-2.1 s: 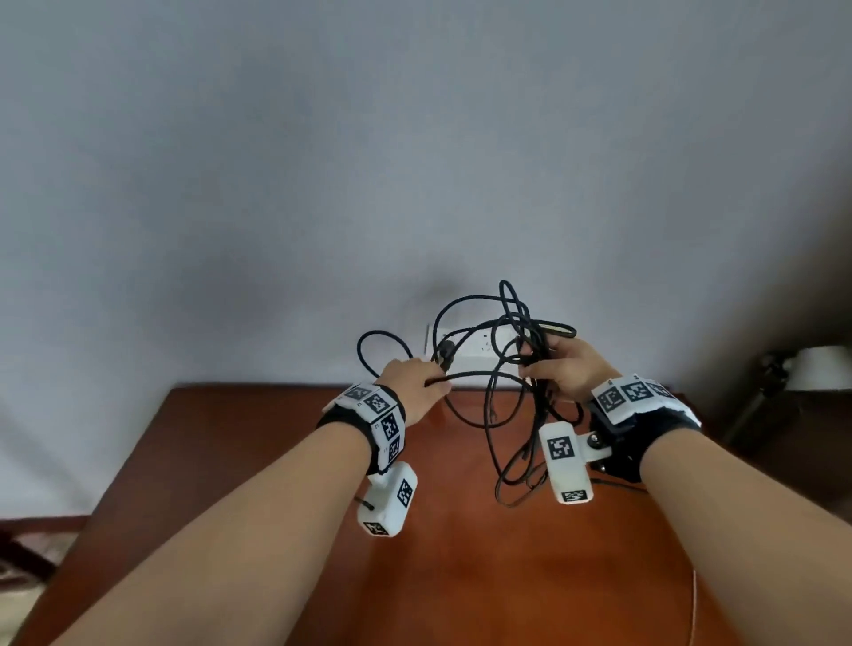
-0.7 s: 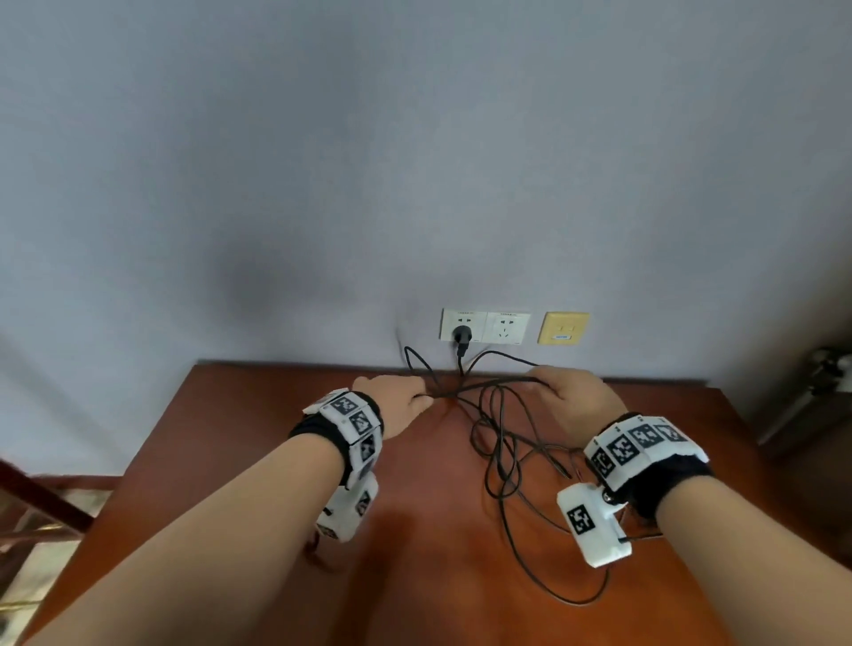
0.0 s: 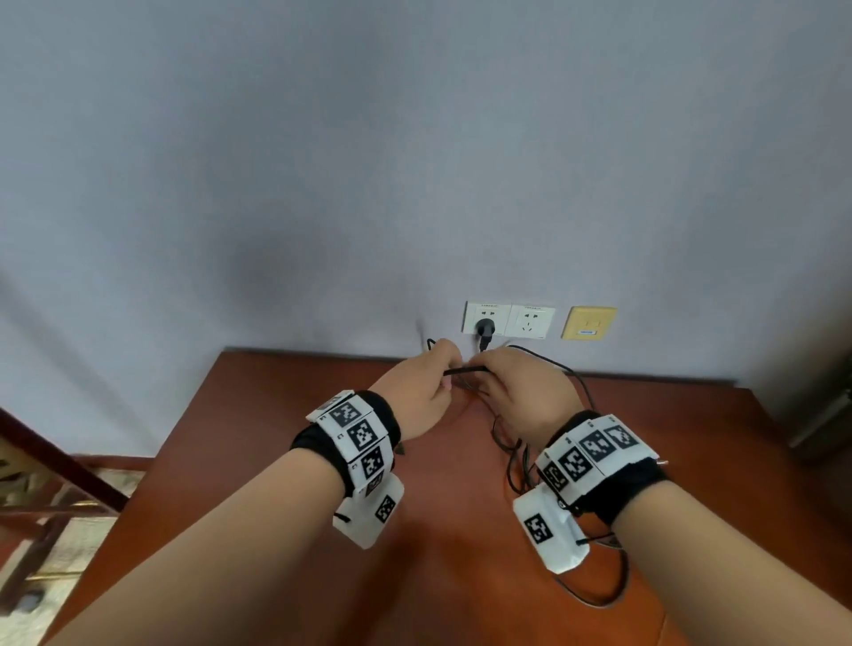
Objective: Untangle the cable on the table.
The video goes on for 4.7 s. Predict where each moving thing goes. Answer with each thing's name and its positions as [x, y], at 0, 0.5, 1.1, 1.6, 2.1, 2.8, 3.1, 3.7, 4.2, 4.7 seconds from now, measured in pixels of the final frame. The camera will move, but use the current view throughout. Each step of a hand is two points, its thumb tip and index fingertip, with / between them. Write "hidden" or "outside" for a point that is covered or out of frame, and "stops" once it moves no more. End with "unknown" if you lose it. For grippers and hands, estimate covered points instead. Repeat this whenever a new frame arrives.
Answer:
long black cable: [503, 433] [504, 424] [509, 427] [507, 421] [521, 427] [519, 431] [524, 446] [524, 434] [515, 450] [517, 434]
left hand: [445, 379]/[454, 368] [447, 364]/[435, 370] [439, 359]/[427, 372] [448, 359]/[449, 363] [464, 368]/[423, 385] [464, 349]/[467, 359] [501, 355]/[485, 372] [442, 385]/[401, 392] [501, 381]/[465, 403] [452, 389]/[396, 394]
right hand: [477, 369]/[465, 365] [492, 368]/[487, 333] [505, 375]/[510, 389] [494, 363]/[493, 376] [496, 374]/[496, 390] [507, 366]/[507, 383] [493, 372]/[490, 387] [524, 394]/[531, 414] [487, 391]/[498, 415] [513, 393]/[518, 410]

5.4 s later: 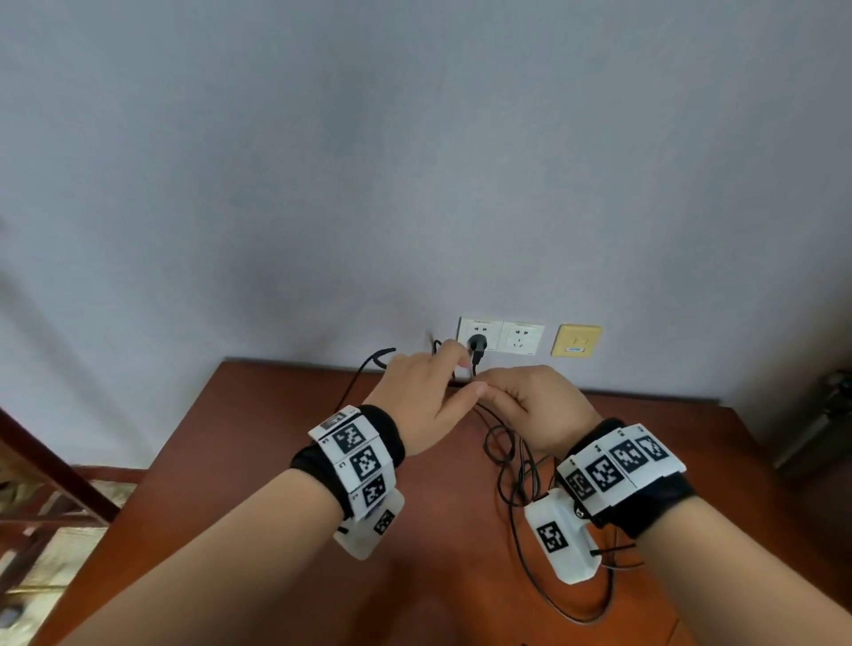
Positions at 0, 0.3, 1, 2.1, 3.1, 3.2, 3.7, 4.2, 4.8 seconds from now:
long black cable: [499, 440] [503, 432] [509, 441] [505, 441] [504, 439] [504, 442] [502, 427] [495, 429] [494, 412]
left hand: [486, 381]/[468, 369] [455, 387]/[419, 395] [508, 363]/[485, 386] [496, 390]/[481, 392] [480, 388]/[476, 392] [490, 389]/[479, 390] [470, 352]/[467, 369] [484, 351]/[472, 370] [462, 360]/[469, 365]
right hand: [474, 383]/[468, 395] [508, 391]/[498, 397] [494, 381]/[516, 409] [491, 390]/[506, 413] [485, 388]/[490, 400] [486, 389]/[486, 397] [496, 387]/[493, 369] [503, 354]/[496, 364] [537, 344]/[535, 360]

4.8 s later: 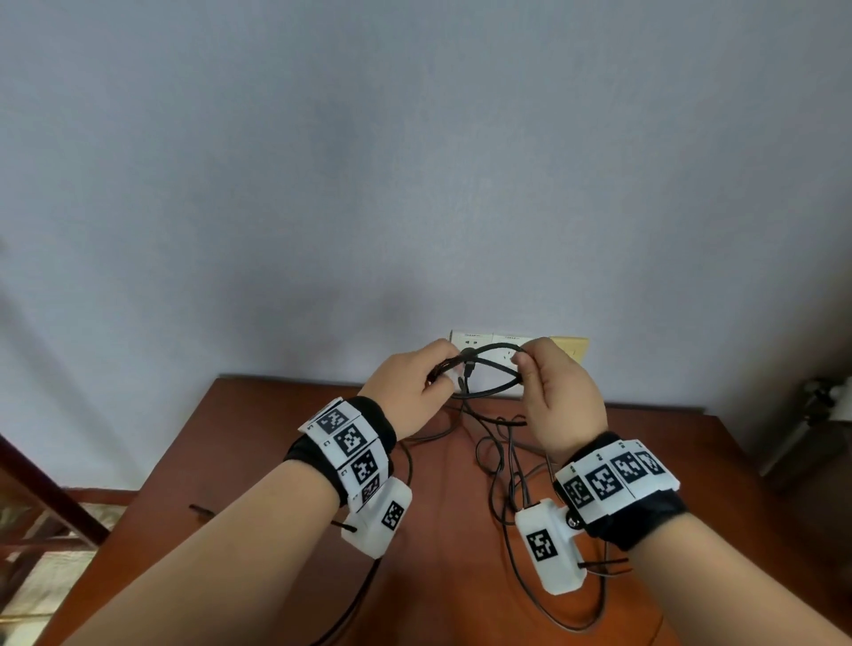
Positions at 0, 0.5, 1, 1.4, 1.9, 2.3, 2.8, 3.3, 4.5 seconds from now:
long black cable: [482, 420] [487, 440] [492, 426] [482, 442] [482, 447] [477, 426] [482, 440] [484, 422] [479, 447]
left hand: [451, 371]/[458, 375] [453, 369]/[483, 330] [454, 365]/[458, 373] [465, 371]/[470, 378] [446, 385]/[460, 384] [463, 381]/[484, 370] [430, 376]/[437, 387] [446, 404]/[450, 366] [425, 369]/[424, 388]
right hand: [521, 354]/[520, 370] [481, 372]/[491, 381] [536, 331]/[528, 356] [506, 372]/[501, 331] [549, 334]/[533, 339] [477, 385]/[478, 370] [556, 323]/[554, 343] [567, 309]/[552, 326] [574, 334]/[559, 334]

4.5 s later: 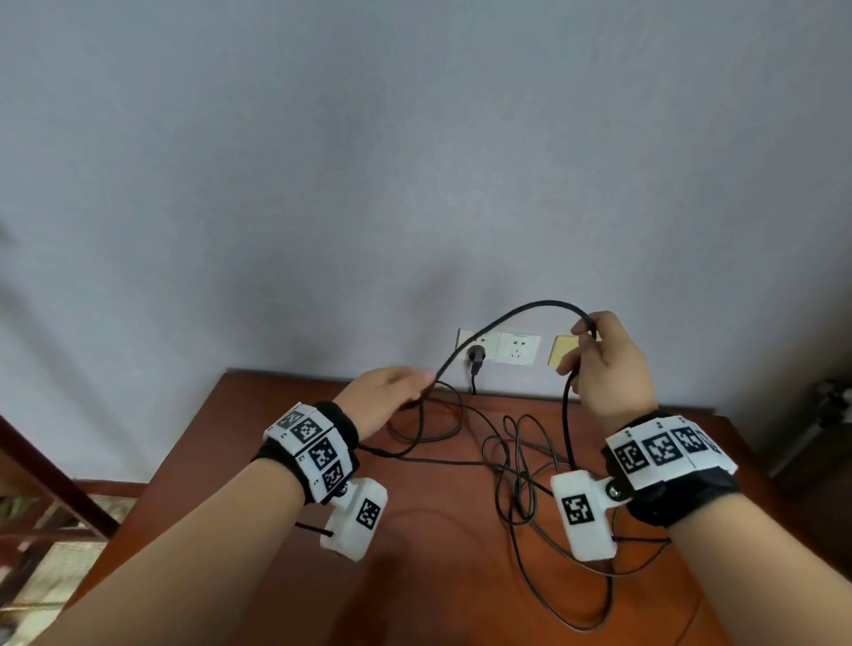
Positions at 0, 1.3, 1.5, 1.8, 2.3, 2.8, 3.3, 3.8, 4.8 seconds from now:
long black cable: [490, 446] [485, 444] [490, 440] [486, 438] [493, 437] [474, 446] [485, 446] [481, 446] [476, 458]
left hand: [435, 368]/[434, 386] [427, 333]/[458, 351] [450, 338]/[461, 368] [451, 339]/[459, 371] [447, 322]/[458, 343] [457, 331]/[477, 340] [445, 367]/[417, 379] [407, 371]/[426, 337] [443, 384]/[404, 403]
right hand: [587, 333]/[572, 333] [495, 354]/[474, 322] [466, 367]/[450, 332] [471, 348]/[480, 291] [461, 355]/[460, 349] [484, 352]/[471, 306] [482, 371]/[478, 382] [486, 388]/[496, 411] [499, 394]/[508, 407]

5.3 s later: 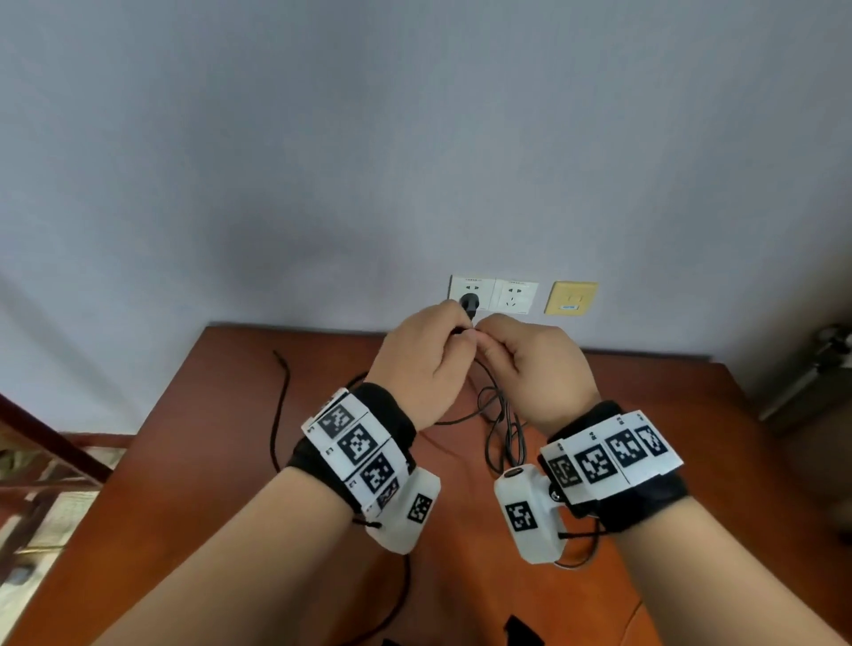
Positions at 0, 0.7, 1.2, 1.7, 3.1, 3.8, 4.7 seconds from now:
long black cable: [482, 410] [482, 416] [481, 434] [477, 423] [479, 440] [468, 437] [460, 446]
left hand: [472, 329]/[468, 344] [415, 296]/[409, 312] [485, 328]/[477, 331] [427, 314]/[407, 332] [481, 360]/[476, 351] [458, 342]/[446, 338] [413, 357]/[387, 364]
right hand: [476, 331]/[479, 349] [517, 334]/[518, 347] [478, 341]/[471, 355] [513, 323]/[507, 339] [473, 339]/[481, 365] [498, 337]/[498, 365] [522, 357]/[521, 376]

